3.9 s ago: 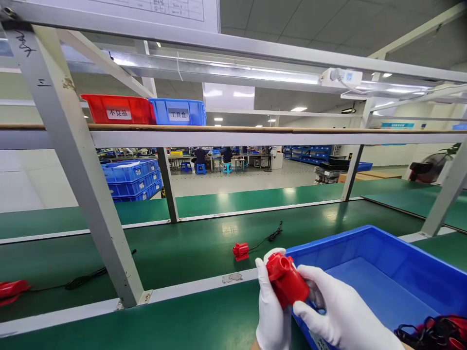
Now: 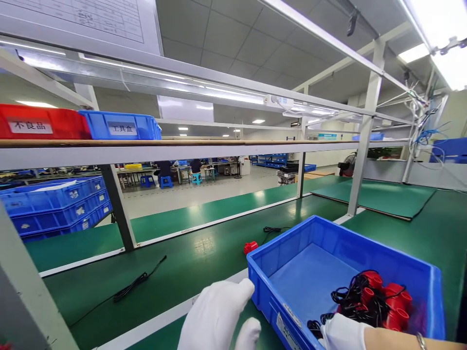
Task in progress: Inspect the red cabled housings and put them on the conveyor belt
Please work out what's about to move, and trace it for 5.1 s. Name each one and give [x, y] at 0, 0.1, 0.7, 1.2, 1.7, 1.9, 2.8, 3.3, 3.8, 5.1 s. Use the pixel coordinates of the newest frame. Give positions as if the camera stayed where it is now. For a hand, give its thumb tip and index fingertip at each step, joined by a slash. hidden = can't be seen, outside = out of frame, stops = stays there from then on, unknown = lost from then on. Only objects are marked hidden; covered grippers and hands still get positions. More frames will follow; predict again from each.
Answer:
red housing with black cable: hidden hidden [280, 270] [248, 280] [251, 283] [252, 289] [264, 301] [268, 253] [289, 225] [262, 226]
right hand: outside outside/[333, 349] [296, 244]/[297, 248] [265, 279]/[262, 274] [263, 307]/[260, 277] [265, 311]/[262, 272] [287, 325]/[264, 296] [295, 244]/[287, 277] [308, 223]/[304, 243] [261, 220]/[264, 217]

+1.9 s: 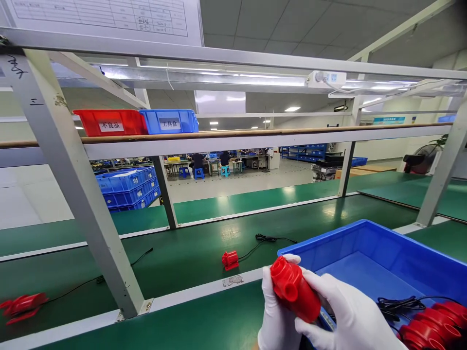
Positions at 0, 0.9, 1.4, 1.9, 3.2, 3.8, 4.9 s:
red housing with black cable: [295, 289] [309, 305] [323, 256] [348, 226] [299, 223] [248, 253] [248, 253]
red housing with black cable: [381, 344] [381, 344] [381, 344] [381, 344] hidden [373, 348] [292, 267]
left hand: [264, 265]/[295, 262] [295, 299]/[279, 289] [307, 289]/[298, 257] [255, 268]/[259, 258] [237, 248]/[236, 241] [266, 261]/[267, 256] [278, 262]/[281, 246]
right hand: [301, 311]/[299, 271] [331, 334]/[303, 297] [344, 249]/[331, 283] [363, 227]/[355, 249] [293, 216]/[297, 214] outside/[365, 328] [295, 282]/[293, 266]

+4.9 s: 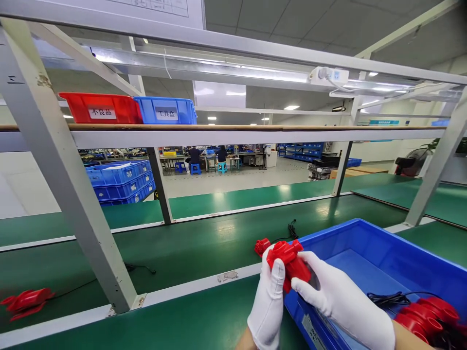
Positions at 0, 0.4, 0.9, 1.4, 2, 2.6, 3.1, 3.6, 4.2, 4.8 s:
red housing with black cable: [288, 264] [287, 279] [297, 287] [304, 293] [339, 236] [306, 170] [311, 224] [313, 226] [289, 246] [289, 246]
red housing with black cable: hidden hidden hidden hidden hidden hidden hidden [398, 299] [426, 344] [322, 286]
left hand: [275, 260]/[279, 244] [255, 258]/[283, 251] [299, 329]/[279, 264] [309, 305]/[269, 242] [266, 274]/[266, 249] [242, 248]/[243, 234] unknown
right hand: [292, 280]/[290, 264] [289, 302]/[291, 263] [304, 304]/[311, 317] [322, 287]/[307, 294] [351, 227]/[347, 262] [309, 166]/[310, 177] [302, 216]/[306, 215] [319, 215]/[322, 214] outside/[435, 338] [309, 257]/[334, 272]

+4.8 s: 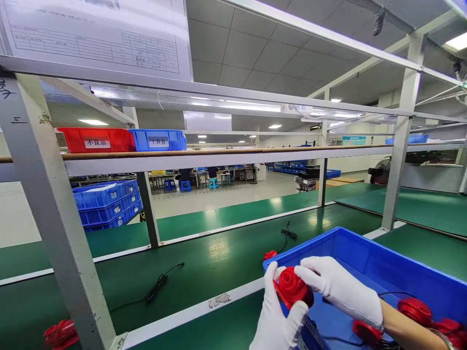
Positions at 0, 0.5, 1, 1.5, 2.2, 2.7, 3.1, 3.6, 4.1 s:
red housing with black cable: [293, 289] [247, 264] [247, 260] [256, 260] [253, 255] [308, 301] [280, 268] [278, 284] [290, 284]
left hand: [298, 300]/[273, 263] [231, 260]/[248, 259] [226, 259]/[240, 254] [237, 259]/[255, 262] [232, 257]/[249, 260] [271, 281]/[291, 282] unknown
right hand: [291, 267]/[315, 280] [289, 276]/[298, 290] [308, 317]/[309, 310] [317, 294]/[306, 282] [301, 273]/[298, 276] [297, 274]/[295, 271] [287, 287]/[283, 273] [287, 332]/[278, 295] [298, 314]/[309, 326]

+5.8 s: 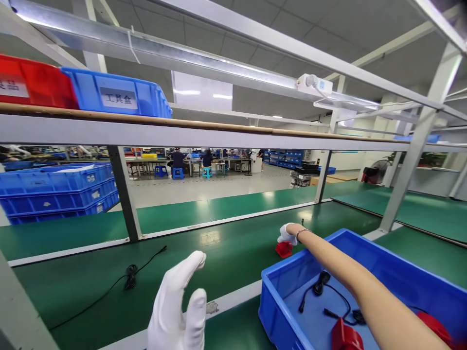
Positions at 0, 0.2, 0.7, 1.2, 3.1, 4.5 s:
red housing with black cable: [284, 249] [286, 261] stops
red housing with black cable: [346, 336] [346, 336] outside outside outside [296, 242]
left hand: [201, 286]/[200, 257] [211, 292]/[210, 261] [262, 322]/[258, 282] [294, 324]/[285, 279] unknown
right hand: [277, 237]/[281, 234] [287, 238]/[293, 235] [345, 327]/[345, 332] [336, 281]/[314, 282] outside [293, 239]/[298, 239]

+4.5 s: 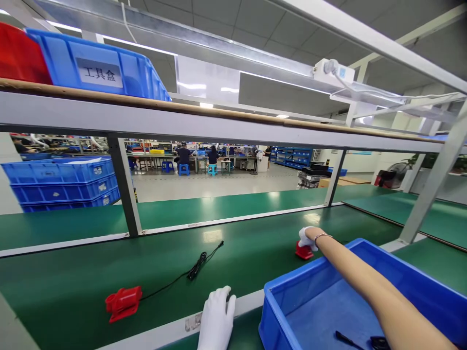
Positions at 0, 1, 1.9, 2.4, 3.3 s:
red housing with black cable: [304, 251] [285, 261] stops
red housing with black cable: hidden outside [282, 333] outside outside
left hand: [232, 297]/[230, 290] [231, 307]/[234, 300] outside/[300, 317] unknown
right hand: [300, 246]/[306, 246] [458, 343]/outside outside/[312, 339] outside unknown

